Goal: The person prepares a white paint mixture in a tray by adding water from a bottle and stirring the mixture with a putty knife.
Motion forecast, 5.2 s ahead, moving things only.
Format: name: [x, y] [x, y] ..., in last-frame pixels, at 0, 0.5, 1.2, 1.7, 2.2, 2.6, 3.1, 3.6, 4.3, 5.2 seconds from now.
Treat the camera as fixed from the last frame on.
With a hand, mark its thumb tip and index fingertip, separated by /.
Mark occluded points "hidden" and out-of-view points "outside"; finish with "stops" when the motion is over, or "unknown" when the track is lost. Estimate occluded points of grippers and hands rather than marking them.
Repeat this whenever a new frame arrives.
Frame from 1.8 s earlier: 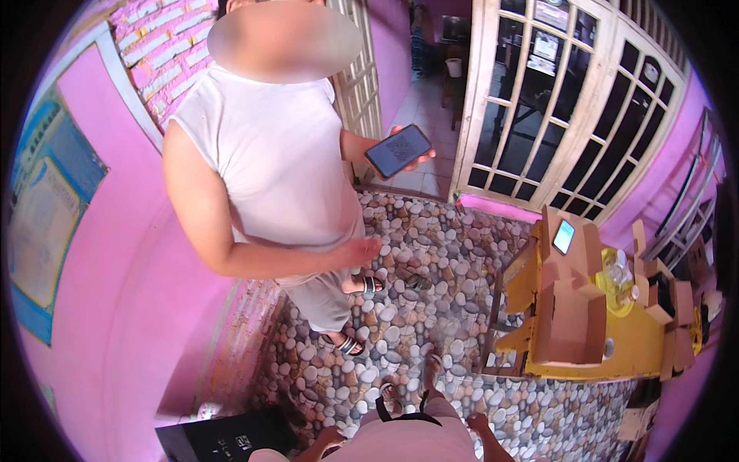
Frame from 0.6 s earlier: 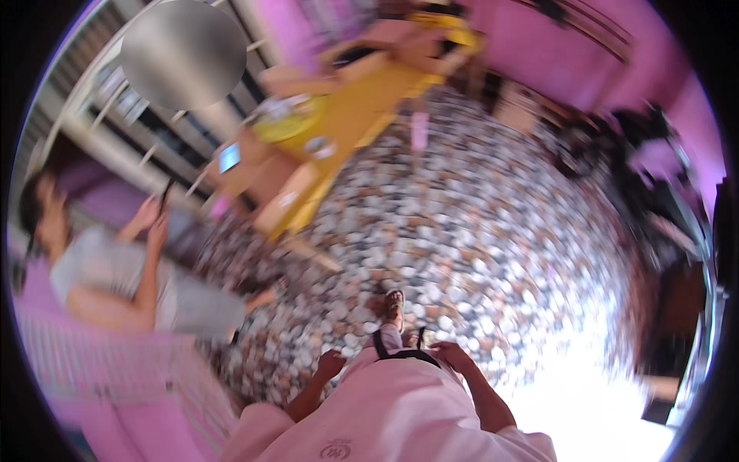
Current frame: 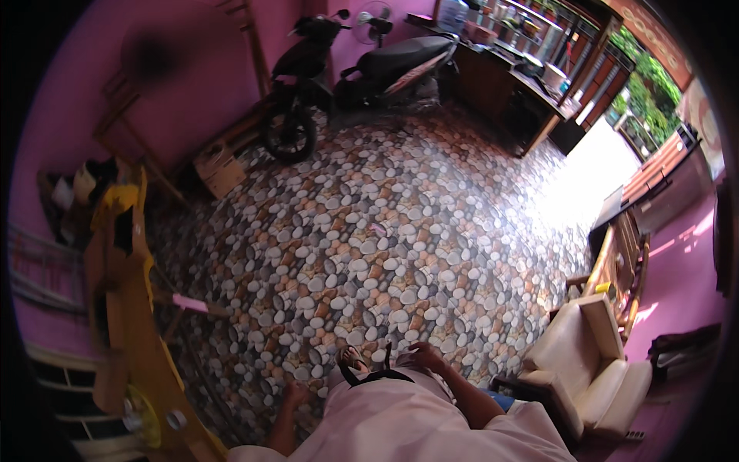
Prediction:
round white bucket lid: hidden hidden [526, 60] [526, 60] [526, 60] [526, 60] [526, 60] [526, 60] [528, 62] [524, 92]
left hand: [307, 390]/[302, 387] [334, 318]/[325, 311] [392, 219]/[387, 222] [431, 139]/[427, 137] [429, 124]/[423, 127] [445, 94]/[442, 96] [458, 75]/[455, 76] [483, 59]/[481, 64] stops
right hand: [408, 359]/[407, 353] [449, 324]/[449, 322] [480, 256]/[478, 258] [490, 204]/[491, 208] [504, 137]/[504, 139] [508, 85]/[506, 88] [525, 70]/[522, 73] [529, 70]/[526, 73] [533, 70]/[531, 72] [524, 98]/[521, 99]

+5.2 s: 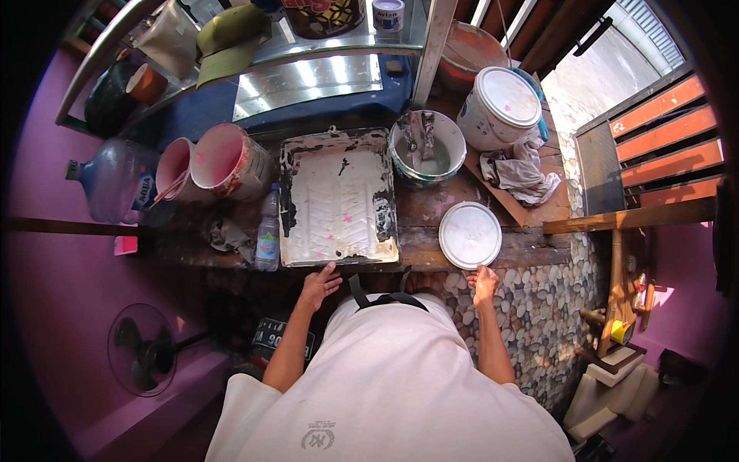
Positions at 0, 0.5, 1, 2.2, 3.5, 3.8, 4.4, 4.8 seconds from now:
metal putty knife: hidden hidden hidden hidden [470, 150] [470, 152] [442, 148] [435, 150]
paint-crusted paintbrush: [423, 137] [423, 137] [423, 137] [423, 131] [467, 138] [467, 139] [438, 138] [433, 141]
left hand: [332, 264]/[334, 269] [319, 299]/[322, 305] [324, 333]/[320, 335] [336, 336]/[334, 338] [326, 324]/[323, 325] [323, 323]/[321, 324] [325, 326]/[324, 327] [331, 336]/[329, 339]
right hand: [481, 265]/[476, 268] [484, 255]/[482, 265] [461, 173]/[468, 173] [412, 142]/[426, 124] [489, 137]/[493, 139] [493, 145]/[496, 146] [446, 134]/[452, 129] [437, 134]/[448, 131]

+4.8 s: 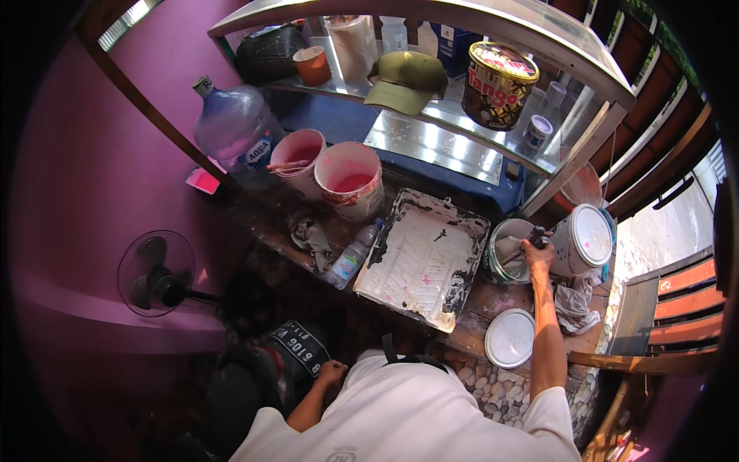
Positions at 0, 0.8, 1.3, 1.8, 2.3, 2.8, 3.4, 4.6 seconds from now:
black paint-stained roller tray: [423, 259] [423, 259] [423, 259] [422, 259] [406, 256] [396, 266] [395, 271] [474, 410]
left hand: [347, 367]/[342, 368] [349, 368]/[345, 368] [369, 308]/[376, 307] [388, 306]/[389, 301] [391, 340]/[376, 314] [393, 333]/[385, 322] [338, 353]/[336, 346] [379, 434]/[380, 434]
right hand: [525, 240]/[533, 242] [519, 238]/[524, 232] [507, 279]/[511, 278] [459, 312]/[467, 305] [433, 323]/[428, 321] [423, 335]/[416, 335] [425, 350]/[424, 337] outside/[518, 456]

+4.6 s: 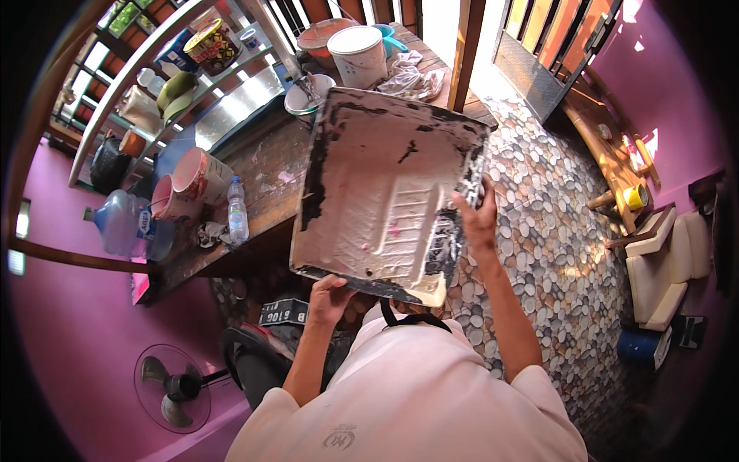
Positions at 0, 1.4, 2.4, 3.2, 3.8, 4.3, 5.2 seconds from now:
black paint-stained roller tray: [390, 194] [308, 196] [291, 187] [282, 182] [285, 184] stops
metal putty knife: hidden hidden hidden [313, 98] [324, 86] [322, 94] [311, 99]
left hand: [338, 282]/[339, 280] [311, 248]/[316, 244] [300, 228]/[312, 233] [327, 167]/[316, 178] [328, 166]/[321, 172] [329, 168]/[321, 174] [333, 170]/[324, 176]
right hand: [455, 194]/[473, 178] [335, 162]/[334, 169] [342, 144]/[344, 145] [313, 97]/[317, 81] [325, 77]/[330, 66] [322, 93]/[320, 78] [304, 94]/[308, 82]

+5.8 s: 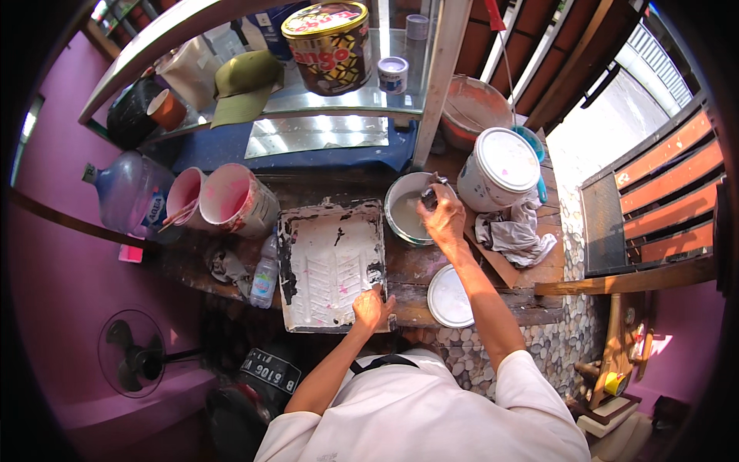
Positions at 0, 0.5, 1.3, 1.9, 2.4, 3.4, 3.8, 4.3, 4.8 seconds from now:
black paint-stained roller tray: [333, 266] [331, 266] [327, 263] [308, 289] [328, 342] [581, 417] [632, 350] [647, 236] [638, 164]
metal putty knife: [428, 201] [430, 209] [434, 234] [437, 242] [450, 290] hidden hidden [659, 253] [654, 169]
left hand: [393, 298]/[378, 293] [387, 296]/[372, 289] [376, 293]/[368, 293] [283, 313]/[290, 306] [273, 373]/[280, 362] [576, 428]/[577, 424] [633, 357]/[640, 334] [652, 235]/[651, 228] [628, 154]/[624, 152]
right hand: [422, 203]/[433, 187] [423, 215]/[435, 202] [459, 249]/[465, 247] [444, 266]/[450, 253] [445, 335]/[444, 320] [578, 416]/[582, 406] [623, 357]/[624, 352] [647, 257]/[647, 256] [654, 181]/[653, 181]

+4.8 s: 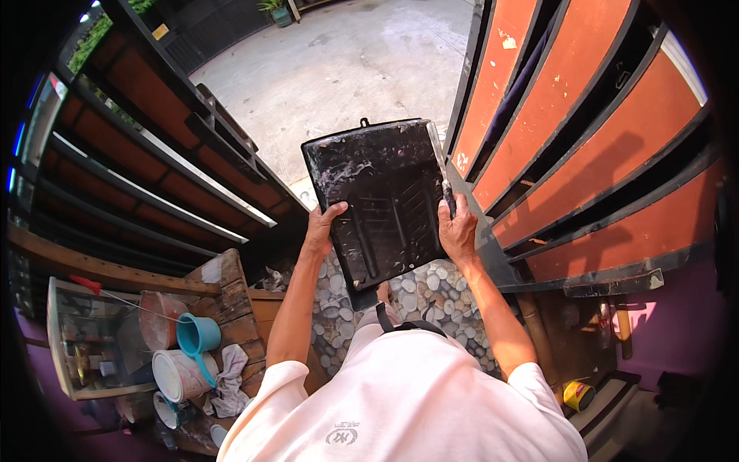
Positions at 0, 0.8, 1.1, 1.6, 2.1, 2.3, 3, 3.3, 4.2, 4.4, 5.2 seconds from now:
black paint-stained roller tray: [381, 202] [379, 78] [386, 68] [407, 70] [418, 80] [444, 68] [482, 78] [490, 82] [498, 90] stops
metal putty knife: [441, 169] [411, 44] [416, 49] [452, 65] [454, 83] [473, 73] [495, 72] [500, 76] [505, 82] [504, 81] [515, 86]
left hand: [344, 205]/[343, 201] [361, 76]/[360, 80] [370, 60]/[369, 65] [395, 58]/[396, 63] [410, 71]/[410, 74] [437, 63]/[438, 65] [476, 78]/[478, 80] [484, 82]/[486, 84] [492, 86]/[494, 88] stops
right hand: [444, 202]/[450, 198] [409, 60]/[414, 64] [418, 63]/[421, 64] [441, 74]/[442, 78] [441, 87]/[440, 90] [463, 77]/[462, 79] [485, 72]/[487, 77] [494, 75]/[495, 80] [498, 80]/[500, 85] stops

